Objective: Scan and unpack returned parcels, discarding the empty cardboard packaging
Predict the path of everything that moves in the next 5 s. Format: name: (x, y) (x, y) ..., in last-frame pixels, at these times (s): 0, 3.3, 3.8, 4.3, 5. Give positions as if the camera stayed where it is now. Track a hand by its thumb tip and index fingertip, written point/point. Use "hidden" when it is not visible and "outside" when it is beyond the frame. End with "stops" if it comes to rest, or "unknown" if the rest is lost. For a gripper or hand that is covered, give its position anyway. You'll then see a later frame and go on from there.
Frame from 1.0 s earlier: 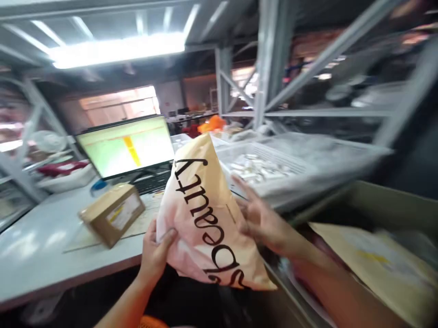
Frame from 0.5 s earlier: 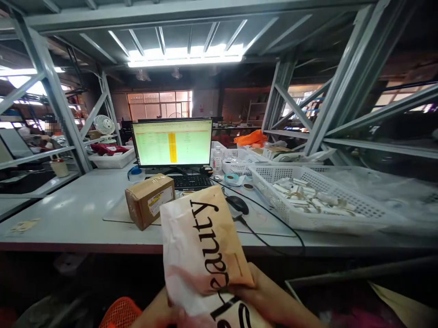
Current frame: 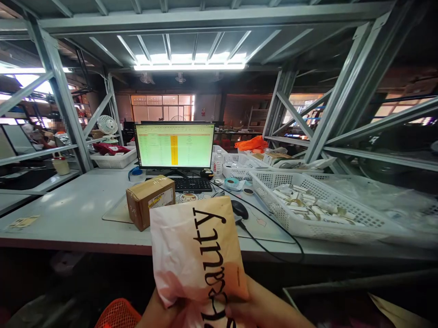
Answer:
gray barcode scanner: (227, 211) (227, 211) (227, 211) (227, 211) (212, 199)

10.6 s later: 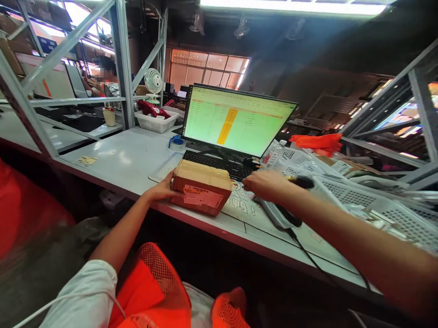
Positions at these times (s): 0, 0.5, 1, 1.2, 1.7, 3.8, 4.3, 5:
taped brown cardboard box: (201, 188) (205, 188) (204, 190) (205, 190) (204, 189) outside hidden hidden
gray barcode scanner: (273, 212) (273, 212) (273, 212) (273, 212) (273, 212) (273, 212) (273, 212) (264, 201)
yellow and black utility knife: (284, 184) (247, 211) stops
left hand: (184, 194)/(178, 166) (209, 191)/(204, 177) (209, 192)/(203, 181) (209, 190)/(202, 181) (210, 187)/(204, 178) unknown
right hand: (242, 188)/(245, 191) (230, 190)/(228, 191) (205, 169)/(204, 169) (199, 175)/(200, 169) (203, 159)/(205, 168) unknown

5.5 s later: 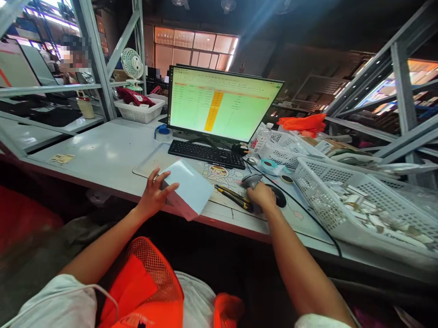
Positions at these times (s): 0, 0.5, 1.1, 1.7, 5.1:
gray barcode scanner: (253, 184) (213, 163) (248, 182) (249, 188) (249, 188)
white product box: (186, 189) (198, 198) (181, 173) (174, 167) hidden
left hand: (161, 192)/(176, 185) (172, 190)/(190, 189) (163, 185)/(161, 171) (168, 185)/(157, 173) (84, 185)/(68, 165)
right hand: (250, 189)/(256, 189) (215, 176)/(231, 179) (246, 187)/(253, 186) (220, 166)/(223, 159) unknown

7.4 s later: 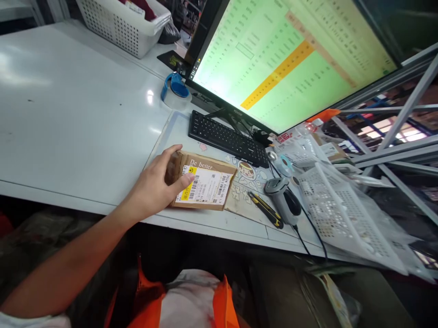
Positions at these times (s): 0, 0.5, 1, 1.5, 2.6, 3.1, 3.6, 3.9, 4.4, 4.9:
gray barcode scanner: (279, 198) (279, 198) (279, 198) (284, 195) (361, 247) stops
yellow and black utility knife: (266, 210) (266, 210) (266, 210) (266, 210) (266, 210) (266, 210) (266, 210) (266, 210) (267, 206) (287, 237)
small 'Be better' cardboard box: (203, 182) (208, 189) (237, 209) (249, 207) (257, 206) (248, 207) (248, 205) (249, 206) (254, 205) (236, 207)
left hand: (190, 175)/(181, 146) (198, 184)/(187, 150) (228, 224)/(212, 175) (228, 231)/(226, 187) (236, 228)/(234, 184) (233, 225)/(228, 189) (233, 224)/(227, 189) (233, 224)/(228, 189) (240, 222)/(224, 178) (227, 218)/(255, 200)

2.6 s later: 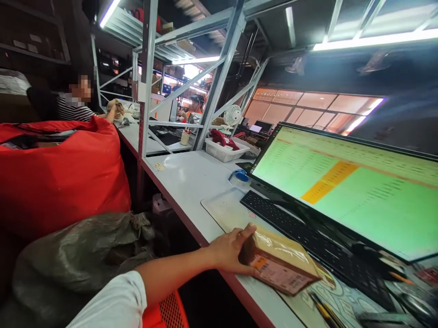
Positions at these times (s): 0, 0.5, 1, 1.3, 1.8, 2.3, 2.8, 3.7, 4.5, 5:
yellow and black utility knife: (327, 313) (327, 313) (327, 313) (327, 313) outside (318, 317) (302, 307) (279, 276) (277, 264) (290, 273)
small 'Be better' cardboard box: (281, 261) (271, 259) (272, 258) (271, 258) (276, 258) (248, 233) (242, 228) (241, 228) (243, 225) (250, 231)
left hand: (257, 282)/(254, 224) (251, 269)/(247, 224) (251, 268)/(247, 224) (252, 269)/(247, 224) (257, 265)/(247, 217) (243, 249)/(261, 229) (236, 248)/(249, 233) (237, 247)/(249, 232) (244, 246)/(247, 219) (251, 250)/(248, 214)

